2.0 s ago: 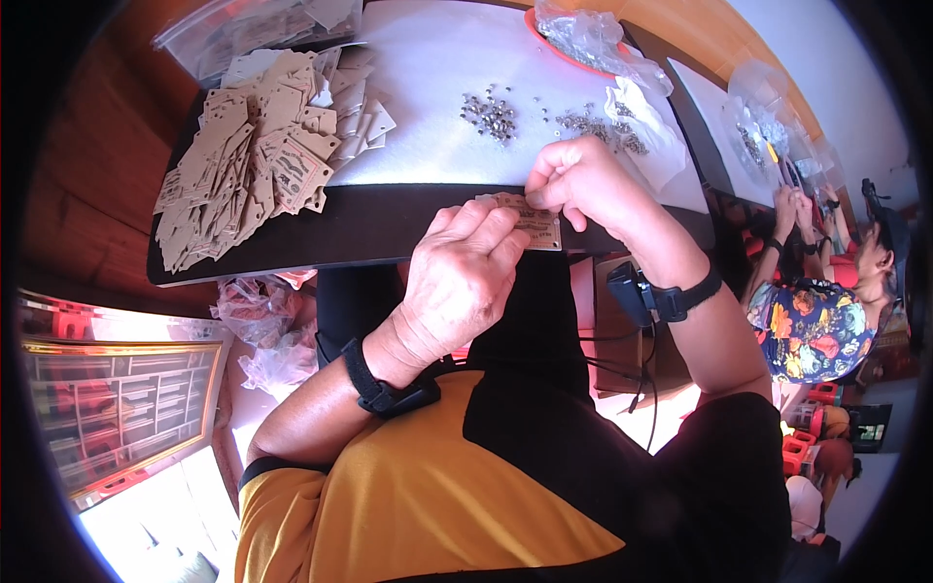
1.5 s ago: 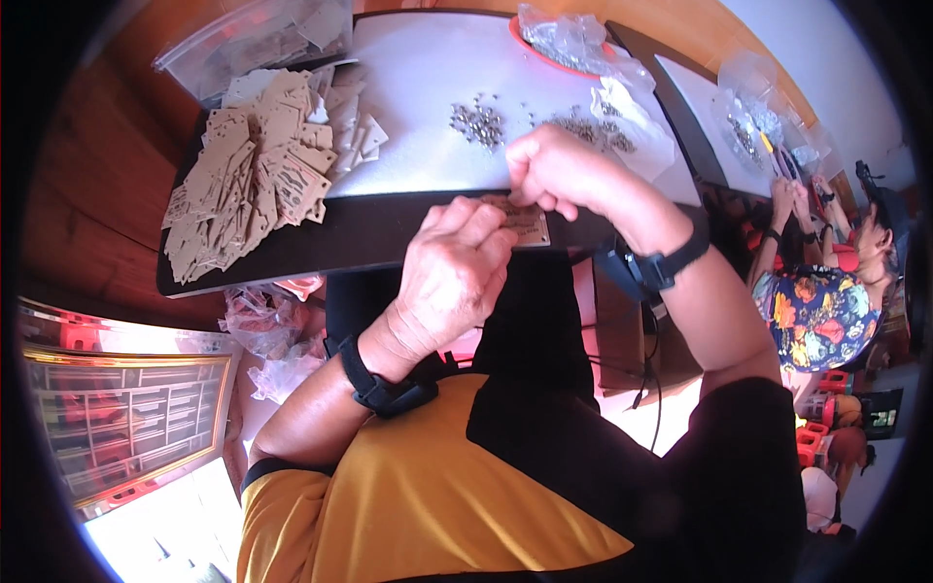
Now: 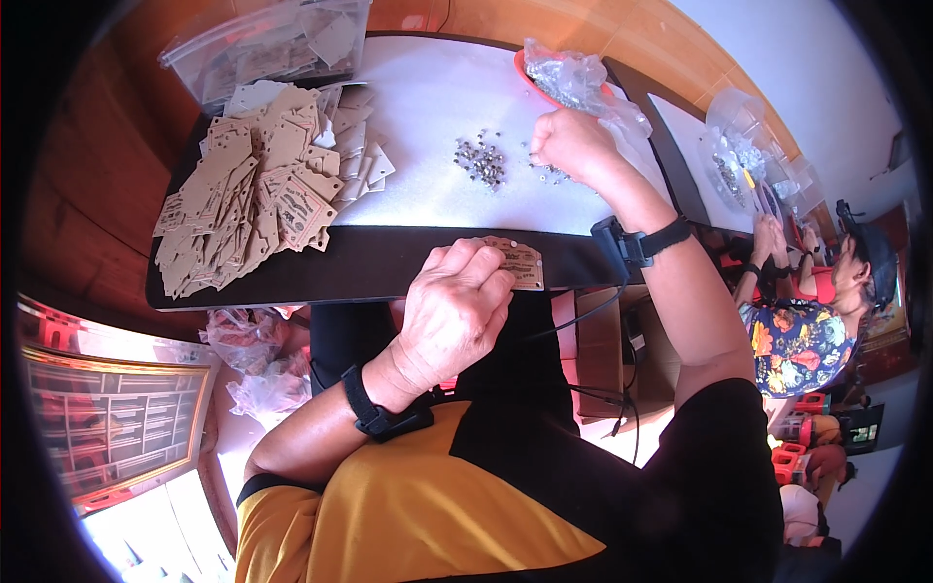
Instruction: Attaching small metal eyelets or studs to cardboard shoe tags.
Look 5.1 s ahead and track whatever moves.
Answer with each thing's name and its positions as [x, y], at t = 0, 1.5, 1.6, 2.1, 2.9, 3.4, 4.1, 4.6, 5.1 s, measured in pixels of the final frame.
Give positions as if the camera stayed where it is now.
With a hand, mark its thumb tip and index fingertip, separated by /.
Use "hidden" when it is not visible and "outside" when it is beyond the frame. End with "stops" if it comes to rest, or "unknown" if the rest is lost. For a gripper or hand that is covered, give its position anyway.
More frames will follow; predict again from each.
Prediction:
left hand: [503, 298]/[510, 280] [487, 305]/[495, 279] [487, 302]/[498, 277] [485, 301]/[497, 273] [476, 306]/[496, 274] unknown
right hand: [539, 152]/[543, 152] [509, 236]/[516, 228] [506, 237]/[510, 231] [499, 233]/[504, 227] [497, 232]/[499, 230] [498, 233]/[502, 230] [490, 233]/[499, 228] [499, 226]/[510, 224] [521, 244]/[525, 239]

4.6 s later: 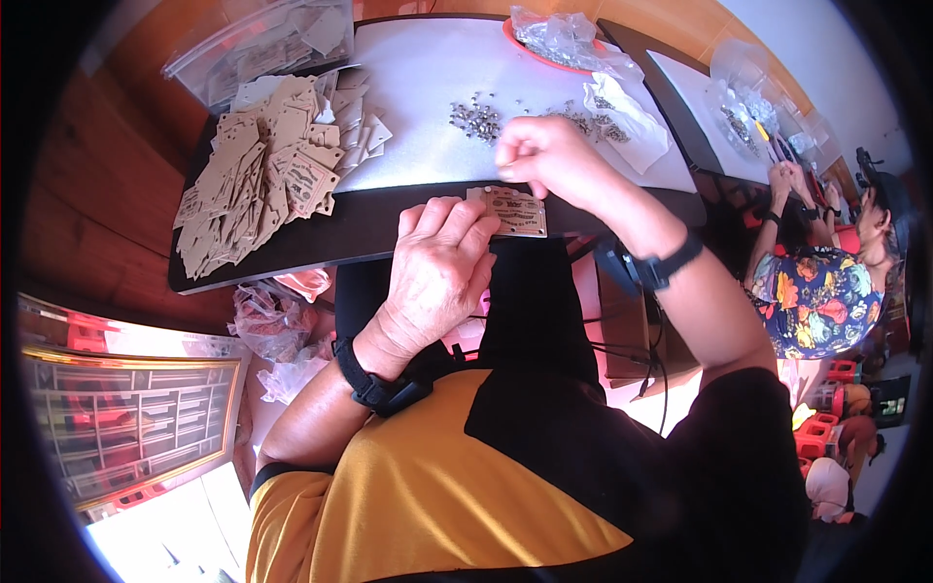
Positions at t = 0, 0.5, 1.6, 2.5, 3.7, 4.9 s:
brown printed cardboard tag: [512, 211] [519, 218] [527, 223] hidden hidden hidden
brown printed cardboard tag: hidden hidden hidden hidden [312, 170] [459, 178]
left hand: [485, 259]/[495, 222] [502, 253]/[506, 224] [505, 253]/[513, 221] [298, 143]/[282, 119] [309, 206]/[310, 134] [354, 28]/[355, 26]
right hand: [502, 180]/[512, 178] [526, 198]/[530, 192] [534, 202]/[534, 196] [571, 198]/[574, 192] [394, 210]/[401, 205] [474, 187]/[473, 141]

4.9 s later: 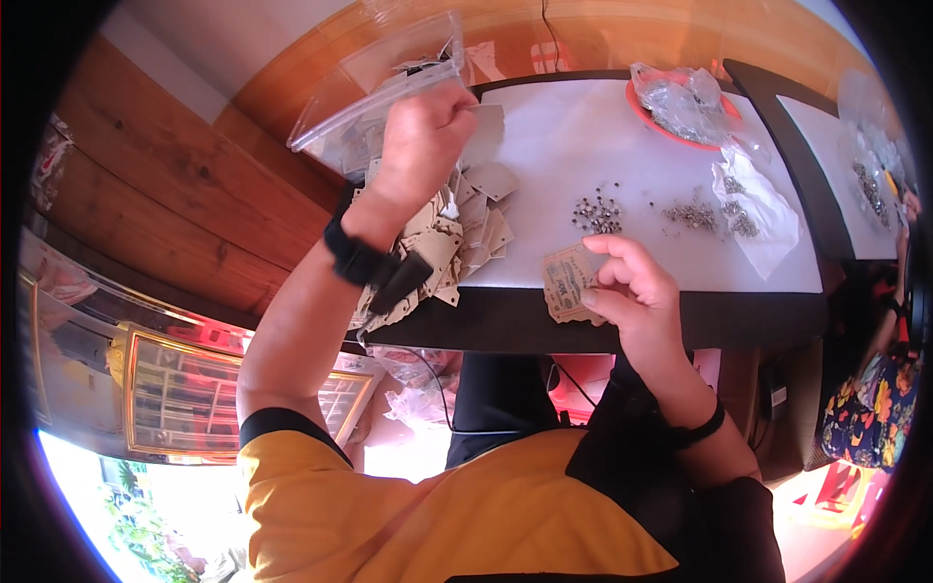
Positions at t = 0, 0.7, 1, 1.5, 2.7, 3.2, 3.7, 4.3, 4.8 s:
brown printed cardboard tag: [573, 284] [564, 303] [618, 255] [588, 282] [547, 301] [545, 313] [559, 278] [583, 305] [586, 297]
white cardboard tag with holes: hidden hidden [553, 284] [544, 279] [513, 293] [523, 281] [507, 261] [580, 306] [585, 296]
left hand: [465, 119]/[467, 115] [537, 326]/[546, 285] [523, 299]/[521, 273] [526, 294]/[529, 262] [455, 289]/[531, 263] [513, 281]/[537, 272] [493, 261]/[512, 230] [576, 320]/[577, 282] [582, 310]/[580, 295]
right hand: [586, 293]/[588, 246] [589, 298]/[581, 251] [637, 265]/[633, 233] [598, 293]/[594, 255] [566, 300]/[580, 298] [578, 288]/[585, 269] [587, 296]/[607, 298] [616, 304]/[624, 298] [620, 303]/[623, 288]

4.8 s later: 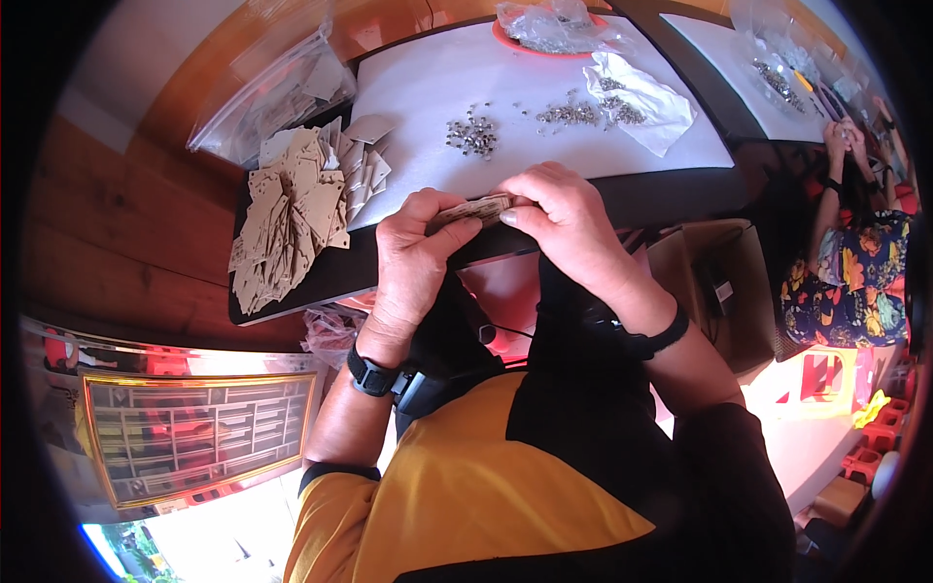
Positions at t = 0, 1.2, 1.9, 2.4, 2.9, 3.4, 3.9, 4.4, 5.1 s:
brown printed cardboard tag: [475, 211] [493, 201] hidden hidden hidden hidden hidden hidden hidden
white cardboard tag with holes: [474, 210] [493, 199] [455, 211] [492, 224] stops
left hand: [474, 224]/[469, 211] [493, 218]/[481, 181] [454, 226]/[462, 227] [490, 234]/[494, 214] [487, 225]/[492, 208] [485, 223]/[492, 210] [488, 225]/[493, 211] [486, 221]/[492, 208] [486, 218]/[492, 205]
right hand: [513, 209]/[510, 193] [518, 210]/[519, 200] [484, 264]/[486, 245] [505, 208]/[505, 202] [523, 215]/[522, 211] [573, 129]/[576, 126] [574, 139]/[572, 134] [558, 138]/[565, 131] [553, 135]/[564, 127]

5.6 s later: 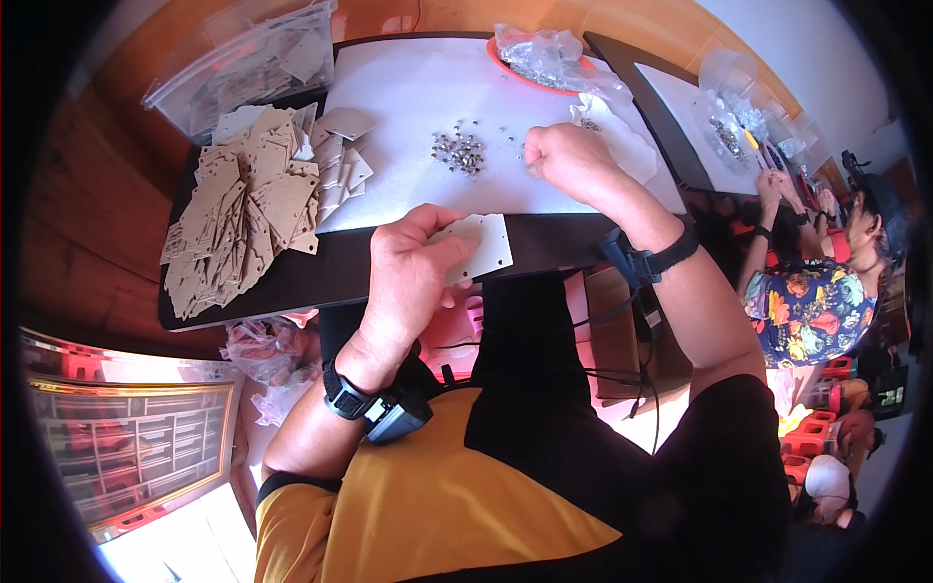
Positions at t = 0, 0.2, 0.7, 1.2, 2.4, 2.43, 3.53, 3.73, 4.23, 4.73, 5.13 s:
white cardboard tag with holes: [478, 245] [477, 244] [474, 245] [469, 246] [470, 256] [470, 256] [490, 253] [503, 248] [508, 241] [486, 238] [493, 237]
left hand: [468, 237]/[472, 224] [469, 235]/[472, 223] [463, 233]/[469, 222] [467, 236]/[468, 221] [471, 246]/[472, 235] [471, 246]/[472, 234] [487, 249]/[490, 232] [493, 249]/[493, 231] [493, 248]/[492, 236] [472, 240]/[472, 227] [474, 236]/[474, 229]
right hand: [533, 169]/[536, 164] [536, 176]/[537, 171] [489, 218]/[491, 212] [486, 225]/[488, 219] [487, 233]/[491, 225] [488, 233]/[491, 226] [500, 227]/[503, 221] [517, 223]/[521, 218] [531, 218]/[532, 210] [525, 198]/[520, 192] [529, 161]/[535, 153]

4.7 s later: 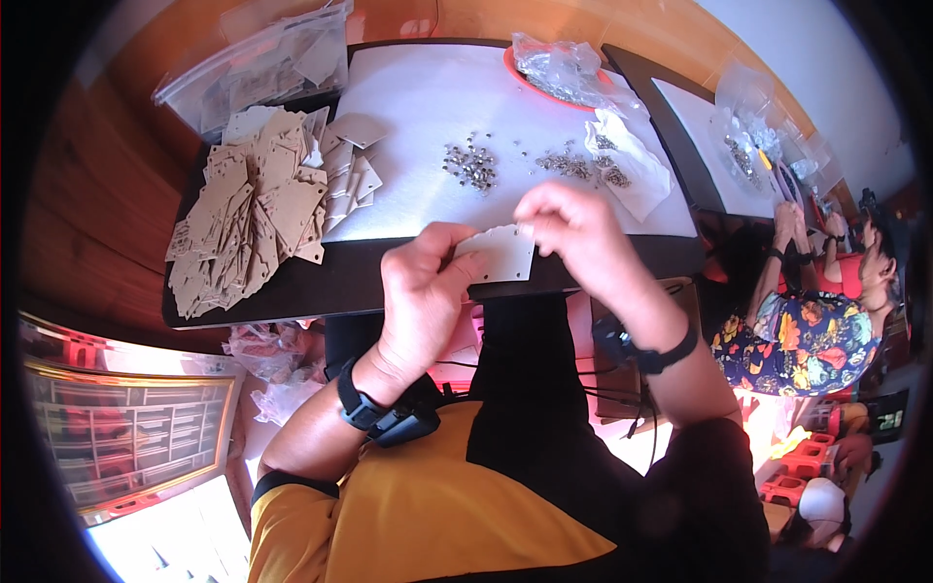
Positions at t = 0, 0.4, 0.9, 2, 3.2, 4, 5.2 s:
white cardboard tag with holes: [496, 255] [502, 255] [498, 249] [494, 253] [513, 264] [515, 273] [514, 265]
small metal stud: [520, 232] [521, 233] hidden hidden [541, 255] [544, 267] [542, 258]
small metal stud: hidden hidden [505, 213] hidden [521, 239] [524, 249] [517, 241]
right hand: [537, 215]/[532, 209] [543, 175]/[550, 167] [517, 210]/[519, 204] [505, 230]/[508, 222] [559, 187]/[555, 183] [576, 181]/[575, 173] [562, 180]/[558, 175]

